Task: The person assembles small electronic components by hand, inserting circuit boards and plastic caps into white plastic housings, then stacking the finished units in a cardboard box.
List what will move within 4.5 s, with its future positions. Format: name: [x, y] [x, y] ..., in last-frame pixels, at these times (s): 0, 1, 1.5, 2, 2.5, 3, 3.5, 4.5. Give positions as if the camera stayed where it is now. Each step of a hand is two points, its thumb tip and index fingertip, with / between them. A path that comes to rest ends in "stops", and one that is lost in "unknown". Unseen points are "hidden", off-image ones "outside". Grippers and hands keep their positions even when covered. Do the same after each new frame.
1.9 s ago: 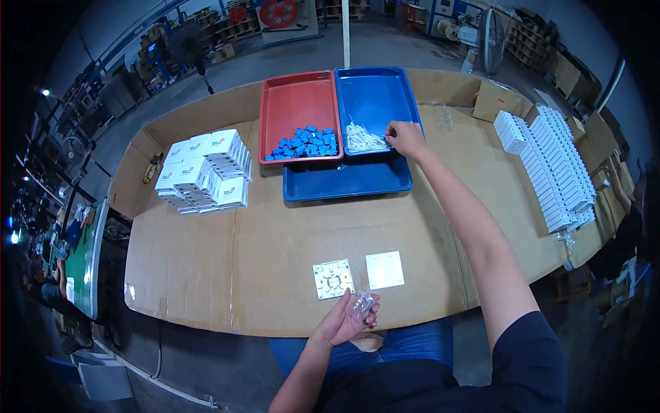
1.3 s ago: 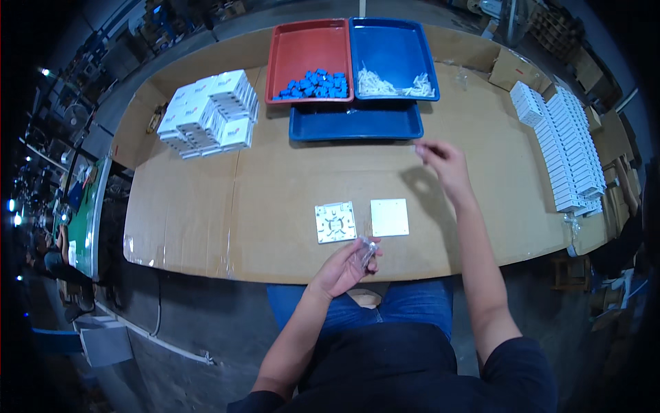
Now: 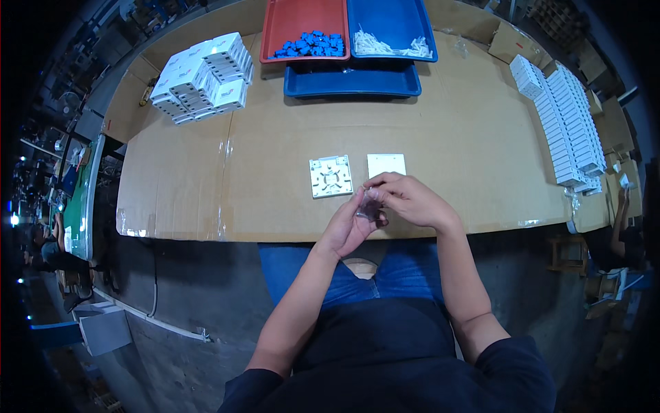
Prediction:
small white wall plug: hidden hidden hidden [405, 51] [417, 70] [397, 184] [382, 197] [374, 194]
right hand: [376, 193]/[371, 198] [409, 52]/[413, 49] [405, 58]/[406, 57] [406, 46]/[407, 44] [417, 74]/[418, 72] [401, 186]/[396, 177] [390, 200]/[387, 194] [377, 198]/[371, 205]

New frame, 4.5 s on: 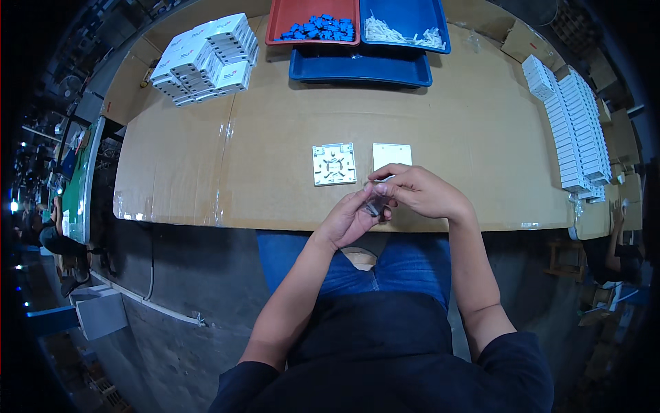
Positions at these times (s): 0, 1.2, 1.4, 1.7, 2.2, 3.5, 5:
small white wall plug: [377, 184] [377, 210] [376, 210] [375, 208] [373, 210] hidden hidden
right hand: [381, 188]/[374, 195] [439, 46]/[436, 42] [419, 44]/[416, 43] [409, 46]/[406, 45] [408, 25]/[405, 27] [386, 195]/[380, 190] [403, 42]/[397, 36]

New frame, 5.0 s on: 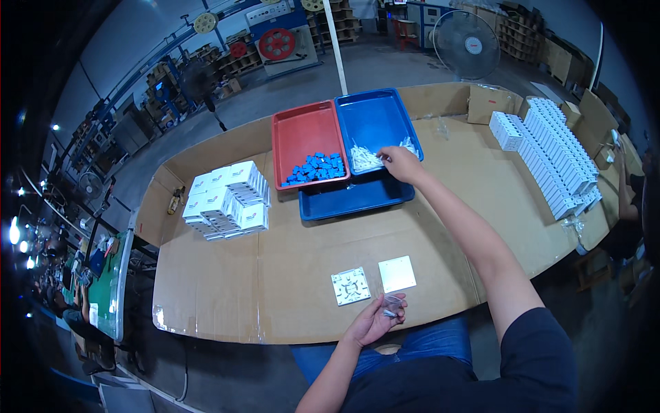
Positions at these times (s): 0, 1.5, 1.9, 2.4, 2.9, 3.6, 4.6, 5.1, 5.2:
small clear plastic bag: [392, 307] [390, 308] [389, 307] [387, 315] [389, 316] [386, 320] [394, 309] stops
thin white plastic sleeve: [378, 157] [396, 292] [386, 297] hidden hidden hidden hidden hidden hidden
left hand: [378, 294]/[403, 297] [377, 297]/[398, 297] [378, 297]/[398, 298] [379, 298]/[400, 295] [377, 303]/[400, 302] [376, 309]/[398, 310] [387, 301]/[409, 300] stops
right hand: [384, 161]/[379, 157] [399, 296]/[396, 291] [397, 297]/[391, 297] [394, 314]/[389, 308] [400, 317]/[395, 311] [396, 317]/[391, 316] [380, 208]/[381, 210] [360, 138]/[362, 137] [360, 138]/[362, 136]

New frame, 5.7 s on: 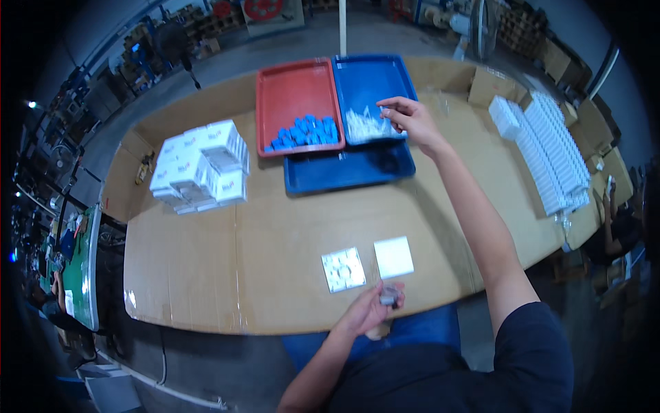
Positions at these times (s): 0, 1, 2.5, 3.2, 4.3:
small clear plastic bag: [389, 296] [391, 291] [399, 287] [390, 298] [389, 304]
thin white plastic sleeve: [383, 109] [399, 280] hidden hidden hidden
left hand: [377, 281]/[401, 286] [382, 280]/[398, 280] [392, 289]/[391, 283] [381, 295]/[381, 290] [385, 302]/[381, 296]
right hand: [385, 114]/[380, 110] [401, 286]/[399, 282] [405, 285]/[405, 273] [398, 292]/[395, 283] [395, 295]/[394, 290]

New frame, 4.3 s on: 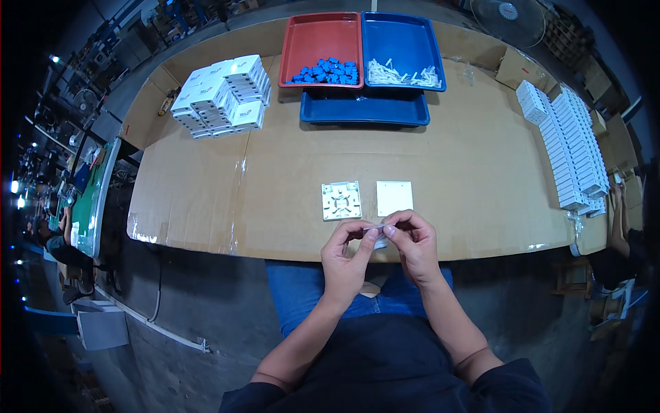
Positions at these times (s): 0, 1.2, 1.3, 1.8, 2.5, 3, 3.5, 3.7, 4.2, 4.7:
small clear plastic bag: [378, 236] [378, 251] [377, 251] [368, 246] [376, 237] [377, 237] [367, 239] [369, 238] [364, 238] [359, 236]
left hand: [374, 232]/[372, 227] [368, 240]/[369, 240] [366, 241]/[367, 241] [351, 235]/[365, 241] [358, 241]/[360, 237] [364, 243]/[363, 228] [358, 243]/[355, 232] [364, 246]/[357, 226] [358, 244]/[355, 228] [354, 243]/[351, 223]
right hand: [386, 229]/[386, 223] [385, 242]/[385, 243] [384, 243]/[384, 244] [380, 239]/[376, 238] [377, 246]/[371, 226] [376, 242]/[372, 230] [374, 244]/[377, 233] [374, 243]/[379, 233] [374, 242]/[375, 226] [375, 238]/[372, 232]

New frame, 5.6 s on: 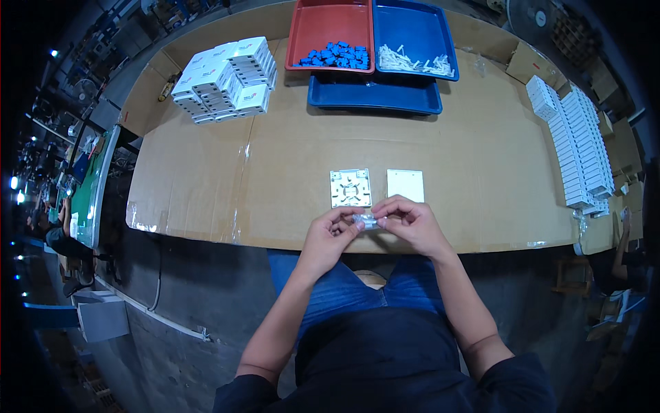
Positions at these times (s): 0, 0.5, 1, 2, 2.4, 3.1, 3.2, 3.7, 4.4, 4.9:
small clear plastic bag: [366, 221] [352, 189] [353, 198] [351, 181] stops
blue plastic connector: hidden hidden hidden hidden hidden [381, 21] [388, 36] [369, 164] [342, 175] [346, 166]
left hand: [362, 225]/[363, 212] [345, 192]/[342, 183] [348, 208]/[345, 195] [353, 212]/[341, 170] [351, 214]/[336, 168] [349, 215]/[334, 175] [349, 213]/[334, 174] [349, 209]/[335, 165] [349, 209]/[335, 166] [342, 206]/[323, 167]
right hand: [383, 222]/[377, 215] [363, 193]/[367, 187] [365, 198]/[367, 193] [364, 85]/[364, 84] [347, 49]/[348, 44] [382, 17]/[380, 8] [390, 33]/[386, 26] [368, 171]/[365, 155] [346, 184]/[345, 174] [390, 185]/[386, 168]

